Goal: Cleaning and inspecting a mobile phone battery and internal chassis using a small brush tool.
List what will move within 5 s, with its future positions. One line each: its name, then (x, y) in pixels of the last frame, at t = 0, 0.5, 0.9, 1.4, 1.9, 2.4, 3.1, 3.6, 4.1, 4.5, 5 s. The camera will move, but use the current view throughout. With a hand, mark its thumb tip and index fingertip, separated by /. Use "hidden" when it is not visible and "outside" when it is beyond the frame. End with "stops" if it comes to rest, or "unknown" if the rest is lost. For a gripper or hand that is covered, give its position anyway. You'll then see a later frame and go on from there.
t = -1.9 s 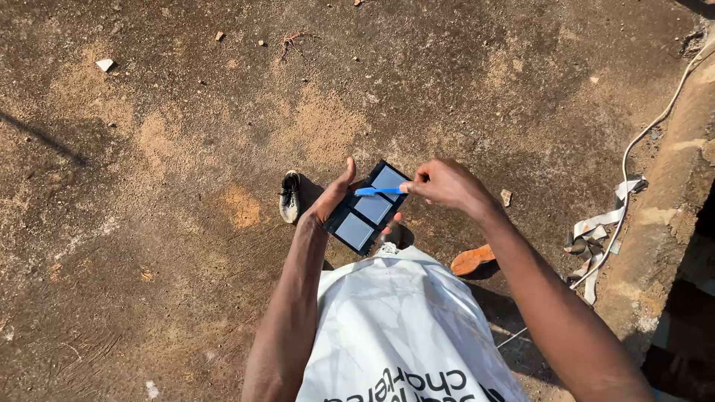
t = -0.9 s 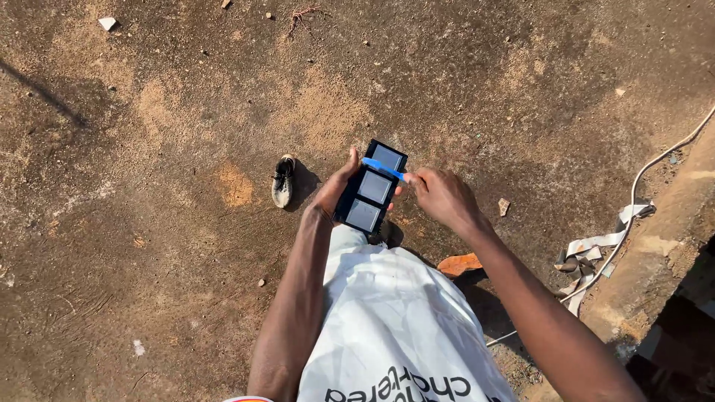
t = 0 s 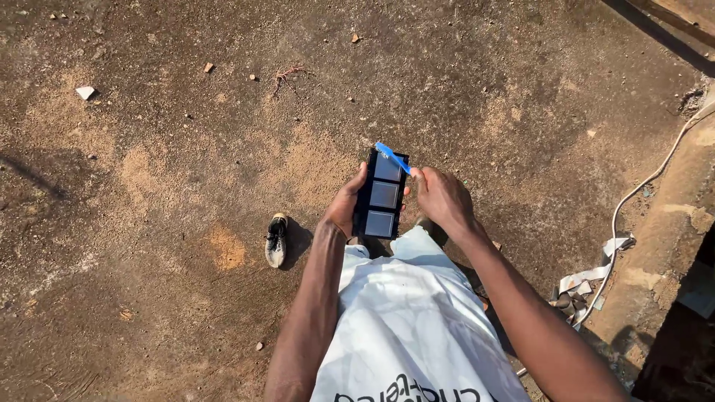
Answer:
black battery pack with three grey panels: (382, 194) (373, 181) (373, 179) (369, 169) (360, 163) (342, 154) (343, 158) (352, 157) (357, 155) (340, 153) (342, 187)
blue toothbrush: (397, 161) (390, 149) (395, 142) (386, 150) (377, 163) (370, 169) (383, 156) (356, 171) (348, 157) (373, 158) (375, 140)
left hand: (362, 161)/(396, 170) (347, 149)/(389, 155) (347, 148)/(391, 154) (336, 144)/(368, 147) (321, 145)/(365, 129) (301, 150)/(337, 122) (291, 161)/(336, 125) (301, 157)/(347, 128) (311, 153)/(354, 123) (292, 158)/(329, 124) (303, 184)/(316, 177)
right hand: (415, 173)/(421, 183) (415, 160)/(419, 169) (419, 155)/(425, 160) (411, 163)/(417, 175) (395, 174)/(406, 185) (390, 183)/(404, 196) (405, 171)/(413, 182) (378, 178)/(390, 181) (370, 167)/(379, 166) (376, 173)/(397, 179) (374, 174)/(387, 178)

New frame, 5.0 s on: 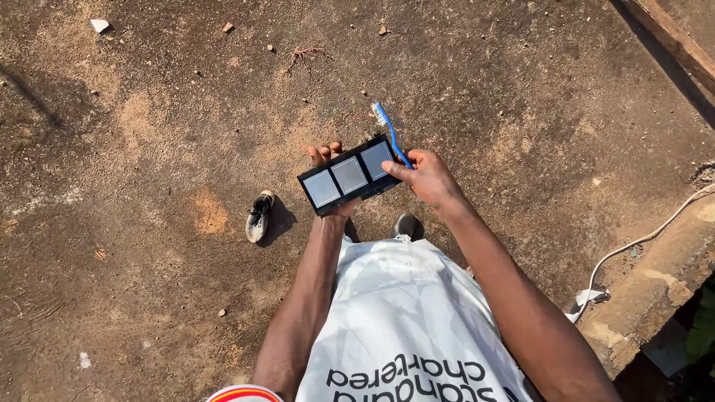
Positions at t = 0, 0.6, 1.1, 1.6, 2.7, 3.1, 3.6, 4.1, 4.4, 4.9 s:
blue toothbrush: (392, 135) (380, 161) (383, 169) (375, 160) (379, 161) (373, 163) (377, 163) (344, 201) (354, 190) (379, 172)
left hand: (312, 165)/(326, 161) (323, 145)/(365, 127) (332, 152)/(370, 134) (337, 146)/(374, 127) (328, 145)/(362, 124) (338, 144)/(369, 123) (344, 142)/(374, 123) (330, 142)/(356, 118) (325, 145)/(345, 116) (325, 145)/(359, 122)
right hand: (385, 168)/(396, 175) (392, 173)/(406, 173) (399, 182)/(413, 191) (390, 175)/(400, 187) (394, 176)/(398, 186) (389, 176)/(397, 187) (391, 179)/(399, 192) (363, 209)/(371, 213) (375, 200)/(389, 207) (394, 184)/(407, 199)

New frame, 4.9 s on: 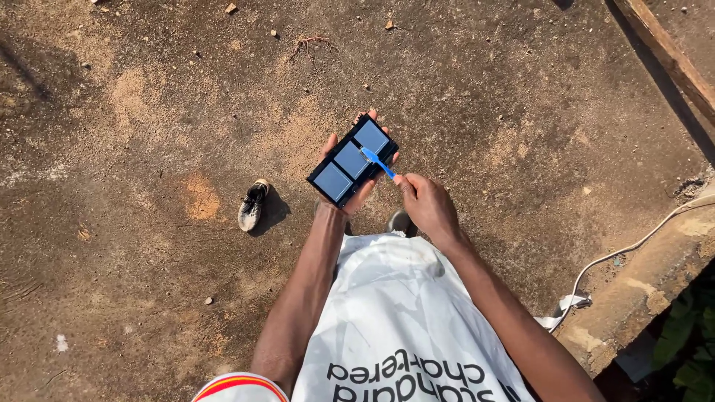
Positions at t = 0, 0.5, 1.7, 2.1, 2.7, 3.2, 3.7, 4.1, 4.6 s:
black battery pack with three grey panels: (352, 161) (353, 164) (361, 172) (368, 178) (352, 174) (358, 175) (364, 173) (369, 174) (373, 173)
blue toothbrush: (382, 165) (385, 173) (379, 164) (383, 164) (387, 185) (383, 176) (363, 183) (368, 180) (414, 147)
left hand: (330, 134)/(366, 113) (335, 135)/(367, 117) (342, 142)/(383, 130) (352, 147)/(388, 138) (326, 147)/(370, 132) (334, 145)/(376, 132) (346, 141)/(388, 132) (340, 141)/(394, 136) (350, 138)/(397, 136)
right hand: (397, 178)/(408, 194) (399, 186)/(411, 204) (395, 175)/(400, 180) (397, 176)/(403, 190) (400, 197)/(412, 221) (397, 189)/(407, 212) (382, 198)/(391, 210) (387, 193)/(396, 201) (423, 161)/(419, 180)

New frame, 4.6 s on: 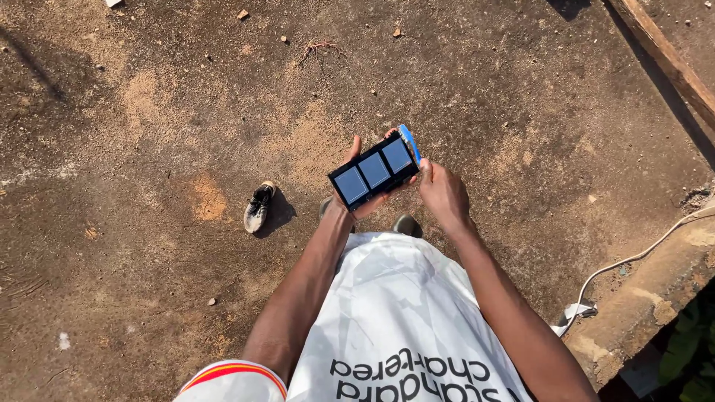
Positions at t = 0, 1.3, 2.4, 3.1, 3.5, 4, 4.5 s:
black battery pack with three grey panels: (374, 172) (359, 163) (361, 168) (357, 168) (368, 175) (365, 173) (369, 169)
blue toothbrush: (414, 147) (394, 173) (390, 176) (392, 179) (390, 149) (384, 166) (379, 150)
left hand: (353, 137)/(398, 136) (338, 134)/(370, 116) (339, 138)/(371, 120) (335, 138)/(368, 120) (349, 140)/(387, 126) (345, 140)/(379, 126) (348, 135)/(387, 122)
right hand: (424, 161)/(419, 181) (409, 186)/(416, 198) (403, 188)/(411, 210) (406, 191)/(416, 215) (405, 165)/(411, 172) (399, 183)/(390, 164) (395, 174)/(387, 153)

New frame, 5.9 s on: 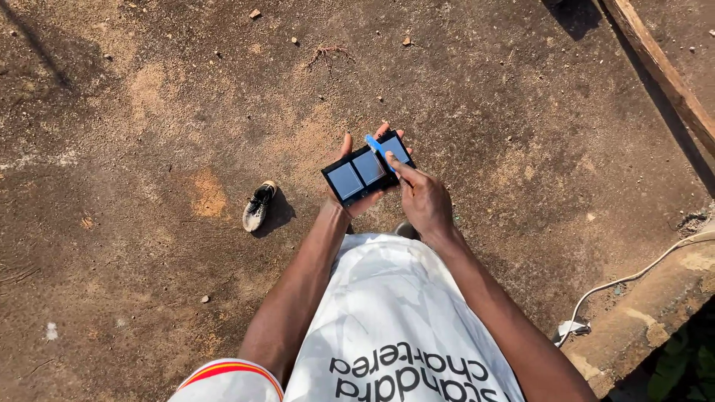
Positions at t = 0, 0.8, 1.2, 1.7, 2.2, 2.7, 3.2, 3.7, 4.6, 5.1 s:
black battery pack with three grey panels: (369, 170) (350, 167) (357, 168) (358, 170) (354, 167) (346, 164) (355, 166) (367, 169) stops
blue toothbrush: (383, 153) (382, 176) (370, 156) (371, 157) (370, 163) (375, 172) (386, 177) (395, 159) (388, 171) (395, 180)
left hand: (343, 133)/(387, 122) (323, 137)/(359, 122) (332, 136)/(373, 125) (334, 137)/(375, 127) (330, 136)/(369, 124) (324, 136)/(356, 121) (334, 135)/(367, 121) (345, 135)/(383, 123) (343, 134)/(384, 125) (334, 136)/(377, 123)
right hand: (401, 180)/(391, 159) (401, 196)/(389, 178) (387, 182)/(378, 157) (385, 183)/(377, 158) (389, 189)/(378, 163) (392, 195)/(382, 173) (406, 202)/(393, 180) (412, 186)/(401, 158) (402, 197)/(394, 180) (412, 205)/(406, 188)

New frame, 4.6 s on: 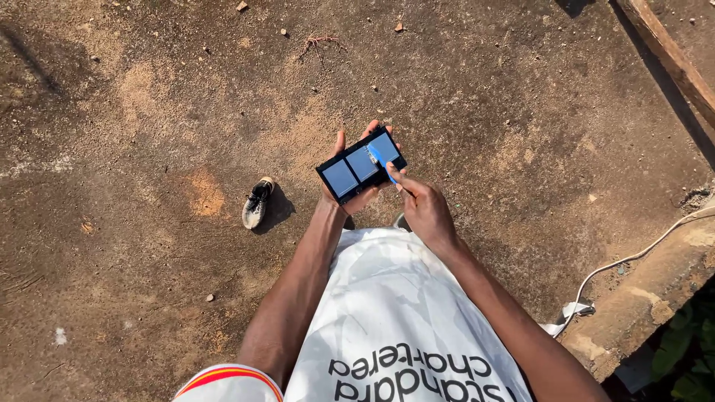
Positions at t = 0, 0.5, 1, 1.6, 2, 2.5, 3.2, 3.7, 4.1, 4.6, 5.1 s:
black battery pack with three grey panels: (362, 164) (358, 162) (348, 159) (352, 158) (356, 161) (349, 161) (349, 159) (349, 160) (355, 162) (366, 163) (361, 161)
blue toothbrush: (385, 165) (392, 174) (388, 175) (400, 159) (409, 160) (399, 165) (382, 176) (384, 172) (380, 167) (379, 148) (380, 153)
left hand: (337, 130)/(378, 119) (328, 132)/(371, 116) (314, 131)/(355, 111) (317, 129)/(358, 108) (320, 131)/(364, 111) (314, 133)/(357, 111) (314, 131)/(359, 111) (316, 132)/(357, 112) (324, 129)/(368, 113) (337, 128)/(381, 116) (330, 126)/(373, 111)
right hand: (401, 191)/(392, 175) (410, 199)/(404, 182) (408, 200)/(397, 178) (417, 187)/(409, 167) (423, 188)/(415, 164) (415, 192)/(405, 170) (404, 204)/(388, 178) (409, 201)/(391, 177) (407, 196)/(389, 172) (398, 178)/(385, 151) (400, 182)/(388, 155)

